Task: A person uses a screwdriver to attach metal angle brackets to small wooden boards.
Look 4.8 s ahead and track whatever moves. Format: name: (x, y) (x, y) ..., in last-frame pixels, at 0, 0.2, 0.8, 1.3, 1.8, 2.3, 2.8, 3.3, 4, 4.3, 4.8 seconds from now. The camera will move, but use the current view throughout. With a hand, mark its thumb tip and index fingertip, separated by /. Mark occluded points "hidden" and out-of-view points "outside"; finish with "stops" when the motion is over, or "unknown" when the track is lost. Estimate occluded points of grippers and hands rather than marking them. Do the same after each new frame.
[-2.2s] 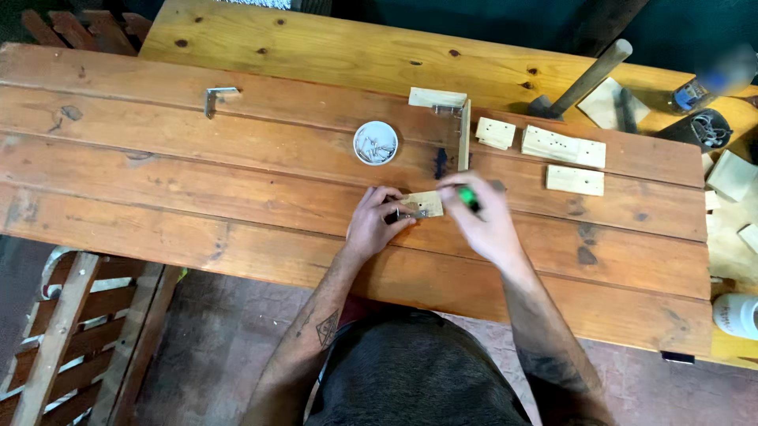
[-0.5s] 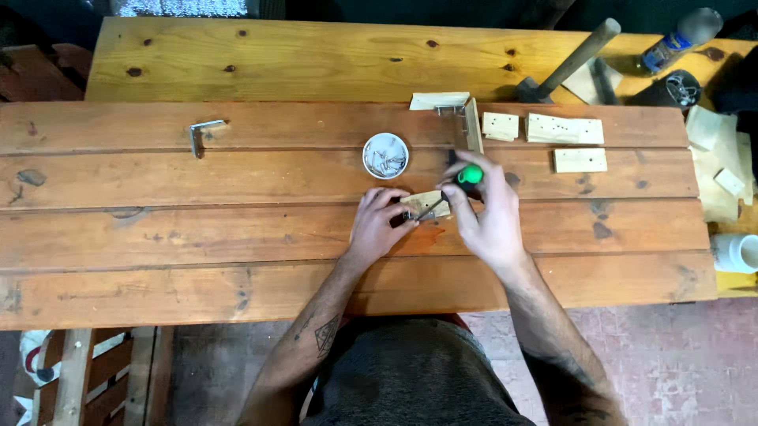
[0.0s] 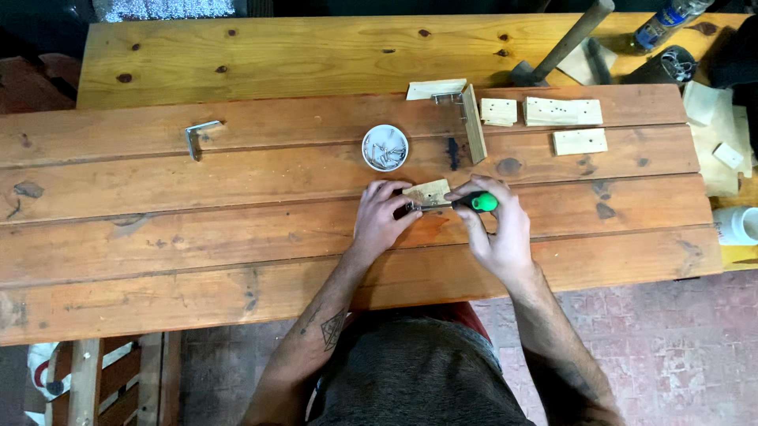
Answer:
green and black screwdriver: (462, 204) (462, 204) (468, 199) (457, 205) (444, 201) (459, 192) (475, 208) (468, 212) (452, 156) (460, 188) (546, 216)
small drilled wooden board: (428, 196) (427, 196) (427, 194) (427, 193) (427, 195) (428, 195) (419, 195) (429, 193) (425, 203) (425, 203) (494, 205)
metal angle bracket: (419, 208) (419, 208) (419, 205) (420, 205) (421, 205) (423, 206) (415, 208) (418, 211) (424, 215) (404, 218) (405, 203)
left hand: (419, 212)/(414, 204) (420, 212)/(413, 205) (420, 212)/(415, 205) (420, 212)/(415, 205) (420, 214)/(416, 206) (420, 212)/(417, 204) (421, 214)/(416, 204) (417, 216)/(409, 202) (422, 218)/(410, 200) (404, 203)/(405, 199) (397, 195)/(398, 191)
right hand: (457, 203)/(472, 175) (454, 207)/(470, 177) (474, 203)/(488, 172) (453, 211)/(467, 187) (451, 210)/(455, 188) (469, 201)/(454, 180) (426, 195)/(434, 182) (419, 215)/(426, 208) (407, 151)/(400, 141) (428, 191)/(419, 182) (493, 226)/(492, 196)

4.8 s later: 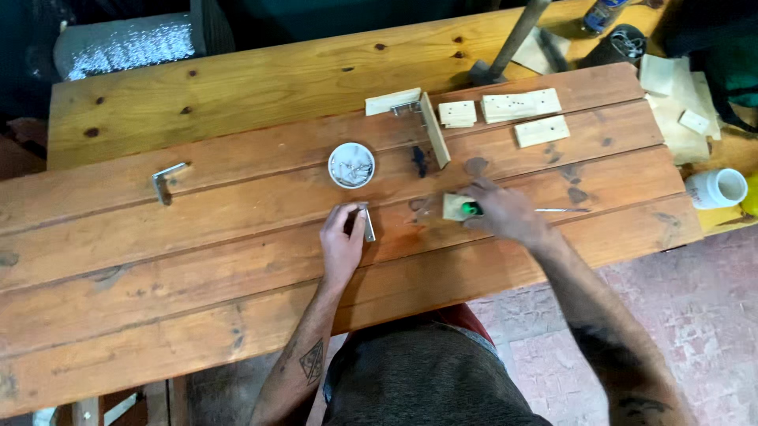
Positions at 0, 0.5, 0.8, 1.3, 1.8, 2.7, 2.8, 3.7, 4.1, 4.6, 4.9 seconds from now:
green and black screwdriver: (515, 209) (595, 138) (587, 138) (490, 241) (484, 251) (474, 112) (480, 100) (414, 134) (387, 172) (394, 186) (428, 192)
small drilled wooden board: (461, 207) (535, 132) (533, 131) (541, 132) stops
metal angle bracket: (367, 220) (371, 216) (368, 216) (201, 187) (167, 173) (160, 180) stops
long wooden board: (435, 130) (435, 130) (435, 130) (435, 130) (435, 130) (435, 130) (437, 136) (403, 205) (351, 235) (309, 254) (324, 242)
medium pale wooden board: (392, 102) (392, 102) (392, 102) (392, 102) (392, 102) (392, 102) (396, 105) (367, 128) (346, 146) (366, 172) (385, 197)
metal angle bracket: (413, 109) (413, 109) (413, 109) (413, 109) (413, 109) (413, 109) (415, 113) (387, 164) (348, 187) (330, 203) (352, 214)
left hand: (364, 211)/(364, 207) (361, 210)/(369, 203) (359, 210)/(366, 201) (203, 190)/(204, 190) (156, 176)/(157, 173) (319, 261)/(322, 256) (323, 260)/(326, 254) (384, 248)/(381, 230) (396, 212)/(352, 191) (354, 228)/(317, 203) (360, 249)/(339, 217)
right hand: (466, 226)/(461, 197) (553, 146)/(541, 115) (546, 150)/(533, 121) (442, 242)/(442, 217) (435, 244)/(440, 216) (437, 104)/(441, 90) (422, 100)/(427, 89) (388, 162)/(404, 158) (356, 184)/(365, 179) (357, 202)/(372, 202) (397, 212)/(395, 164)

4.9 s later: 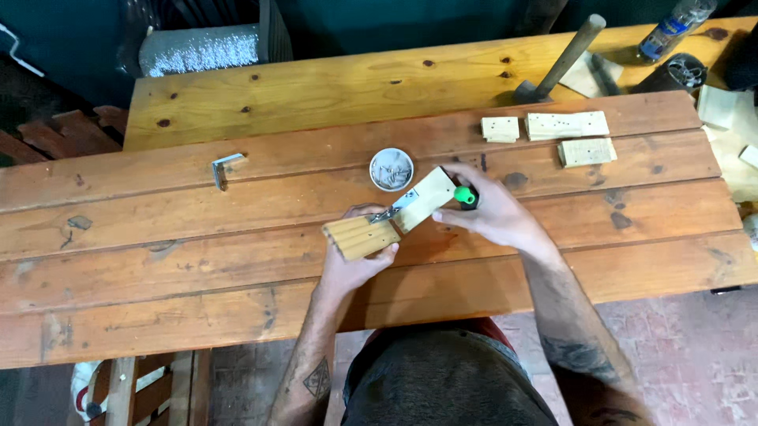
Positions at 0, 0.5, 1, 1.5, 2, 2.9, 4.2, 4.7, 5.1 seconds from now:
green and black screwdriver: (467, 196) (510, 234) (490, 233) (484, 215) (459, 193) (452, 191) (441, 194) (444, 197) (443, 204)
long wooden board: (361, 235) (387, 224) (400, 231) stops
medium pale wooden board: (424, 199) (430, 227) stops
metal angle bracket: (391, 212) (406, 223) (412, 223) stops
left hand: (395, 245)/(379, 212) (404, 251)/(400, 211) (410, 248)/(400, 198) (417, 250)/(409, 211) (422, 245)/(408, 215) stops
right hand: (435, 213)/(437, 167) (443, 240)/(453, 212) (441, 236)/(444, 218) (444, 219)/(441, 202) (452, 195)/(466, 165) (446, 192)/(466, 163) (463, 183)/(448, 161) (471, 188)/(447, 170) (470, 203)/(448, 180)

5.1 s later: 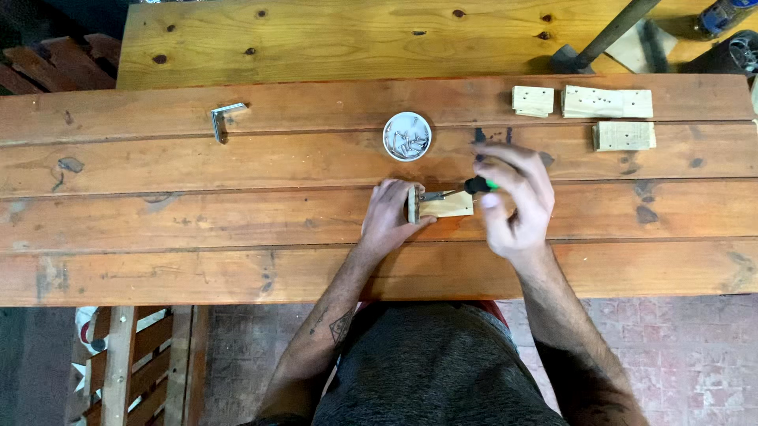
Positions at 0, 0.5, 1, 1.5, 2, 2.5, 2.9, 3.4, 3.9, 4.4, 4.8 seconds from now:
green and black screwdriver: (468, 188) (484, 185) (494, 179) (499, 204) (471, 140) (452, 161) (461, 171) (457, 173) (449, 179) (443, 183) (441, 193)
right hand: (500, 191)/(476, 161) (485, 188)/(500, 163) (498, 174)/(480, 143) (449, 203)/(450, 194) (421, 126)/(416, 118) (446, 160)/(449, 117) (459, 170)/(468, 133) (453, 175)/(464, 140) (448, 169)/(455, 153) (455, 175)/(444, 158) (442, 194)/(440, 174)

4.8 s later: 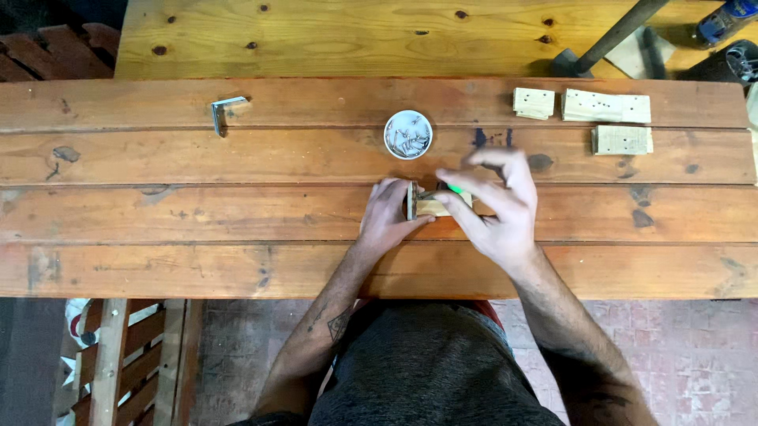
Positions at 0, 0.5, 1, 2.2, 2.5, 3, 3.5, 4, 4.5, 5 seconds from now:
green and black screwdriver: (445, 191) (441, 200) (476, 182) (478, 165) (474, 141) (524, 218) (572, 217) (597, 192) (539, 196) (524, 208)
long wooden board: (411, 201) (411, 201) (411, 201) (412, 198) (412, 199) (358, 176) (360, 169) (387, 162) (427, 182) (447, 197)
medium pale wooden board: (441, 205) (439, 207) (440, 204) (446, 204) (444, 204) (440, 205) (494, 180) (544, 142) (549, 137) (549, 137)
metal angle bracket: (425, 195) (426, 195) (428, 196) (428, 195) (428, 195) (404, 190) (401, 197) (406, 203) (407, 210) (423, 205)
left hand: (431, 221)/(420, 192) (430, 218)/(419, 192) (430, 221)/(420, 192) (429, 220)/(417, 192) (429, 221)/(415, 193) (402, 186)/(402, 184) (391, 184)/(394, 180) (399, 188)/(392, 184) (405, 197)/(403, 174) (394, 194)/(403, 174)
right hand: (445, 191)/(445, 171) (440, 202)/(438, 180) (468, 182)/(456, 162) (433, 159)/(429, 145) (422, 126)/(420, 115) (456, 228)/(453, 197) (514, 196)/(515, 175) (546, 157)/(546, 142) (482, 188)/(480, 159) (460, 215)/(466, 187)

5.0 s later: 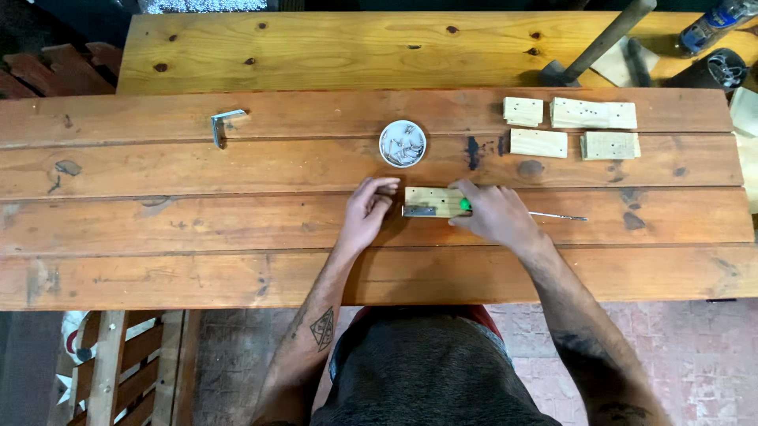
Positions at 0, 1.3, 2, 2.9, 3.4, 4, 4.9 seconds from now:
green and black screwdriver: (515, 212) (466, 180) (451, 178) (448, 177) (455, 172) stops
left hand: (388, 200)/(396, 181) (420, 211)/(415, 201) stops
right hand: (454, 220)/(458, 192) (469, 172)/(478, 152) (441, 171)/(462, 140) (451, 174)/(469, 150) (462, 158)/(473, 149) (488, 162)/(472, 147) (458, 169)/(466, 149)

